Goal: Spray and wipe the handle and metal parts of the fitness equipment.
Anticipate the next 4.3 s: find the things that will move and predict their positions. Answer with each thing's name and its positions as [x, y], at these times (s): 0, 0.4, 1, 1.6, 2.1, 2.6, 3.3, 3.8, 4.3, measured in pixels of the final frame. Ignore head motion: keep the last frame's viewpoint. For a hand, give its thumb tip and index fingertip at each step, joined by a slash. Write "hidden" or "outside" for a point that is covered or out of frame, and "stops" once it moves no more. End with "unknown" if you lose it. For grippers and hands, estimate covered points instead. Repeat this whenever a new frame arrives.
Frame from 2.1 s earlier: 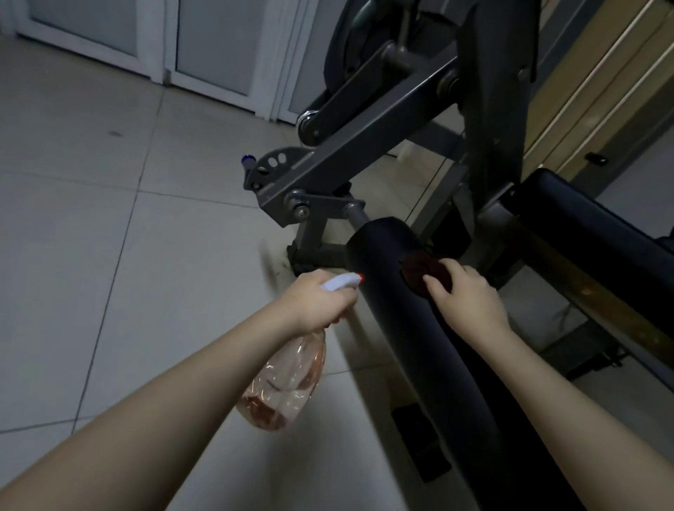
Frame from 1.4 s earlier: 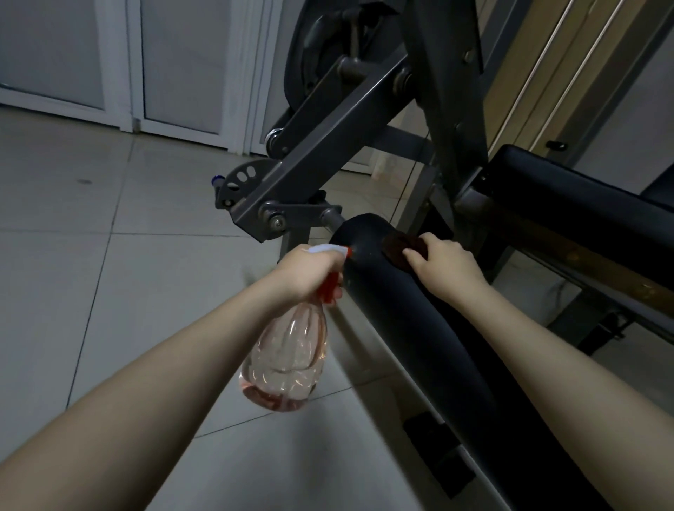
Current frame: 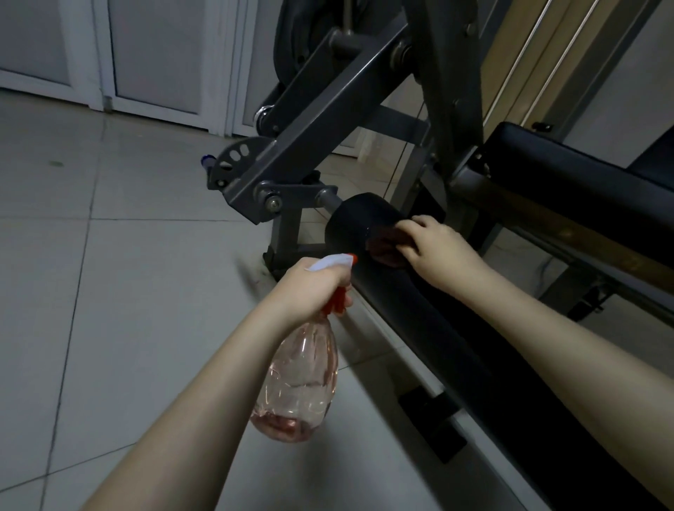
pink translucent spray bottle: [302, 360] [284, 359] [279, 364] [283, 372] [285, 373] [293, 379] [299, 396] [316, 426] [306, 424]
dark brown cleaning cloth: [391, 244] [388, 252] [355, 234] [374, 251] [382, 254] [392, 258] [436, 265] [452, 262] [486, 314]
left hand: [346, 275]/[356, 278] [328, 272]/[337, 279] [326, 279]/[334, 279] [337, 289]/[346, 294] [339, 291]/[346, 303] [349, 302]/[358, 306] [372, 319]/[375, 338] [414, 351]/[422, 364] [406, 337]/[390, 364]
right hand: [397, 242]/[393, 217] [392, 264]/[375, 235] [361, 239]/[347, 215] [354, 264]/[365, 232] [373, 263]/[376, 222] [391, 270]/[390, 232] [438, 261]/[430, 241] [450, 259]/[444, 247] [479, 307]/[485, 272]

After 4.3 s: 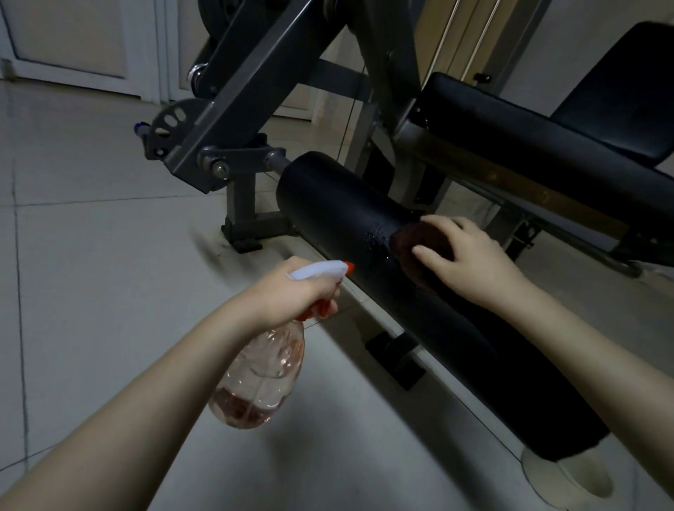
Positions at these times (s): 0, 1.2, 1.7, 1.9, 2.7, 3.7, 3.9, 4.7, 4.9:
pink translucent spray bottle: [269, 358] [268, 341] [261, 340] [263, 339] [260, 361] [325, 432] [328, 472] [323, 488] [321, 473]
dark brown cleaning cloth: [421, 251] [402, 251] [400, 258] [363, 240] [431, 267] [519, 308] [544, 331] [540, 330] [554, 353]
left hand: [348, 274]/[339, 302] [340, 269]/[341, 283] [322, 266]/[327, 275] [323, 265]/[325, 280] [332, 270]/[327, 296] [391, 333]/[403, 345] [424, 368]/[416, 400] [436, 401]/[425, 428] [420, 377]/[409, 412]
right hand: [414, 245]/[420, 215] [369, 263]/[390, 239] [386, 279]/[399, 236] [341, 248]/[352, 211] [434, 325]/[430, 276] [507, 290]/[498, 266] [534, 317]/[525, 287] [532, 311]/[530, 288] [544, 381]/[551, 330]

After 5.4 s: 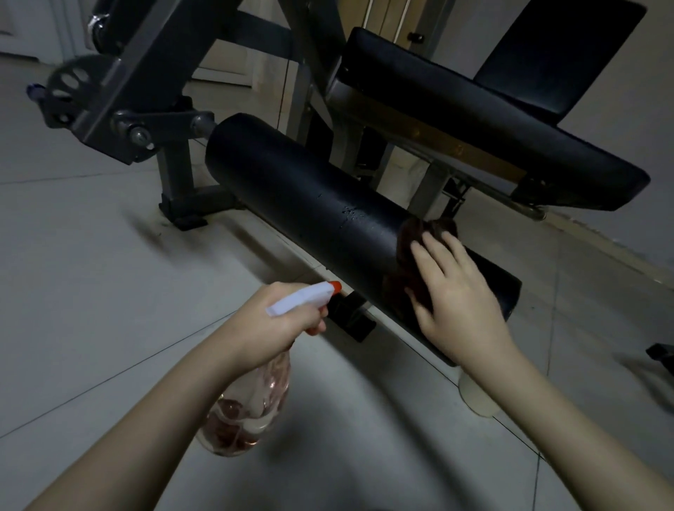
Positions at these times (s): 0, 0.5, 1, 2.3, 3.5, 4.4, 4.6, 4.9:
pink translucent spray bottle: [256, 388] [228, 393] [216, 391] [264, 409] [251, 370] [245, 372] [245, 378] [237, 373]
dark brown cleaning cloth: [415, 261] [375, 247] [348, 225] [430, 253] [469, 261] [407, 270] [365, 239] [368, 250]
left hand: [327, 299]/[322, 324] [303, 296]/[297, 316] [284, 299]/[284, 316] [337, 332]/[326, 341] [302, 255]/[294, 295] [290, 276]/[289, 291] [279, 278]/[283, 292] [272, 270]/[271, 281]
right hand: [413, 299]/[419, 247] [362, 263]/[381, 211] [344, 250]/[351, 206] [420, 243]/[416, 222] [457, 243]/[459, 235] [406, 311]/[414, 263] [364, 280]/[371, 229] [381, 305]/[377, 246]

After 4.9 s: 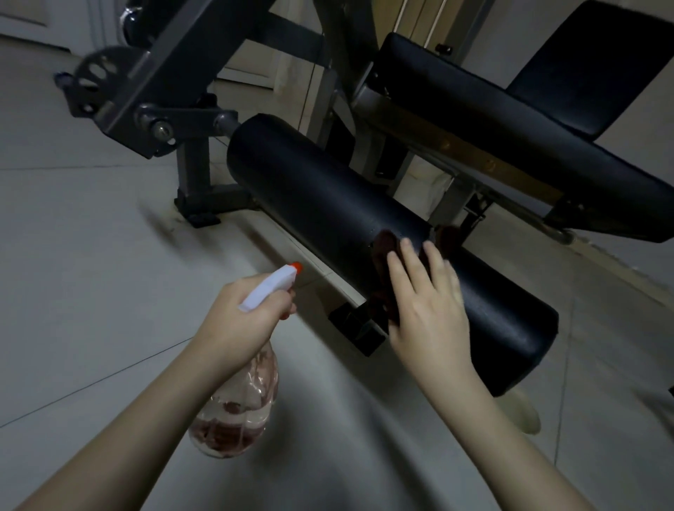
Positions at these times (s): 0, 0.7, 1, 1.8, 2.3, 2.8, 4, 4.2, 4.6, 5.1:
pink translucent spray bottle: [243, 388] [243, 356] [241, 359] [230, 338] [218, 297] [202, 264] [179, 274] [182, 278] [189, 288] [186, 288]
dark brown cleaning cloth: [392, 266] [354, 222] [339, 208] [304, 197] [313, 181] [283, 159] [260, 184] [278, 186] [316, 167] [295, 171]
left hand: [288, 279]/[287, 291] [283, 254]/[286, 277] [282, 257]/[282, 278] [262, 239]/[263, 258] [237, 194]/[245, 224] [221, 176]/[217, 203] [206, 188]/[219, 194] [216, 193]/[218, 215] [229, 198]/[228, 221] [228, 195]/[229, 221]
right hand: [401, 325]/[402, 262] [345, 250]/[358, 191] [320, 209]/[340, 174] [290, 200]/[314, 145] [296, 174]/[301, 130] [271, 148]/[281, 113] [273, 205]/[251, 165] [289, 204]/[271, 166] [318, 172]/[305, 148] [293, 173]/[289, 139]

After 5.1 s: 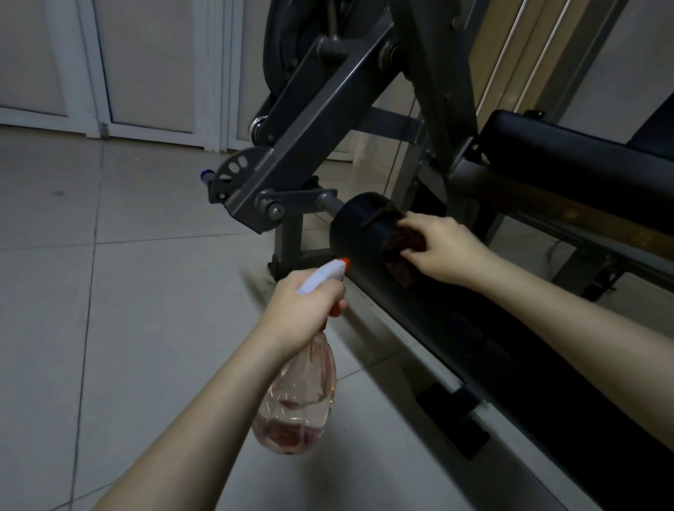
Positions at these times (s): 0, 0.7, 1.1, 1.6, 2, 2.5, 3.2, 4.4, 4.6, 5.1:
pink translucent spray bottle: [299, 375] [286, 394] [295, 398] [310, 421] [325, 446] [349, 499] outside [394, 502] [384, 487] [365, 485]
dark brown cleaning cloth: [401, 248] [350, 258] [383, 288] [432, 325] [475, 354] [539, 386] [649, 384] outside [663, 434] [550, 362]
left hand: [344, 278]/[343, 304] [336, 292]/[337, 313] [344, 297]/[344, 319] [366, 319]/[375, 339] [392, 346]/[387, 370] [430, 411]/[431, 433] [486, 435]/[467, 447] [456, 379]/[439, 402] [437, 371]/[426, 391] [414, 367]/[405, 386]
right hand: [400, 250]/[395, 216] [360, 263]/[342, 234] [389, 287]/[367, 265] [445, 326]/[411, 300] [497, 365]/[453, 326] [566, 420]/[528, 357] [645, 382]/[613, 342] outside outside [571, 411]/[588, 360]

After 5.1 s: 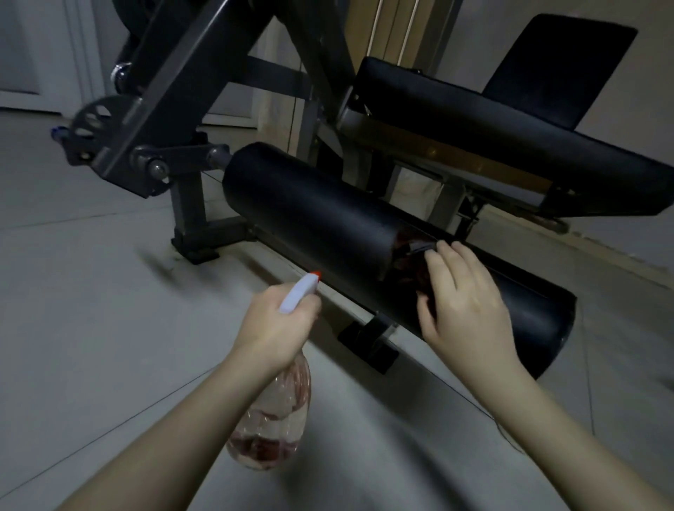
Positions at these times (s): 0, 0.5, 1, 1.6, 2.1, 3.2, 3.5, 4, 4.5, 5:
pink translucent spray bottle: [276, 393] [273, 378] [283, 324] [217, 314] [204, 318] [217, 324] [219, 319] [220, 322] [236, 329] [254, 345]
dark brown cleaning cloth: [412, 263] [362, 227] [353, 184] [295, 164] [244, 163] [307, 158] [272, 155] [260, 182] [302, 199] [361, 218]
left hand: [308, 288]/[305, 308] [303, 280]/[298, 302] [304, 226]/[318, 244] [232, 222]/[247, 227] [218, 228]/[232, 246] [238, 223]/[247, 245] [243, 227]/[248, 255] [243, 238]/[248, 264] [265, 244]/[274, 262] [297, 258]/[298, 272]
right hand: [427, 296]/[436, 256] [374, 253]/[384, 221] [356, 178]/[363, 176] [292, 168]/[294, 148] [247, 165]/[235, 143] [303, 160]/[296, 153] [274, 155]/[267, 144] [271, 188]/[254, 179] [316, 205]/[292, 187] [375, 226]/[351, 202]

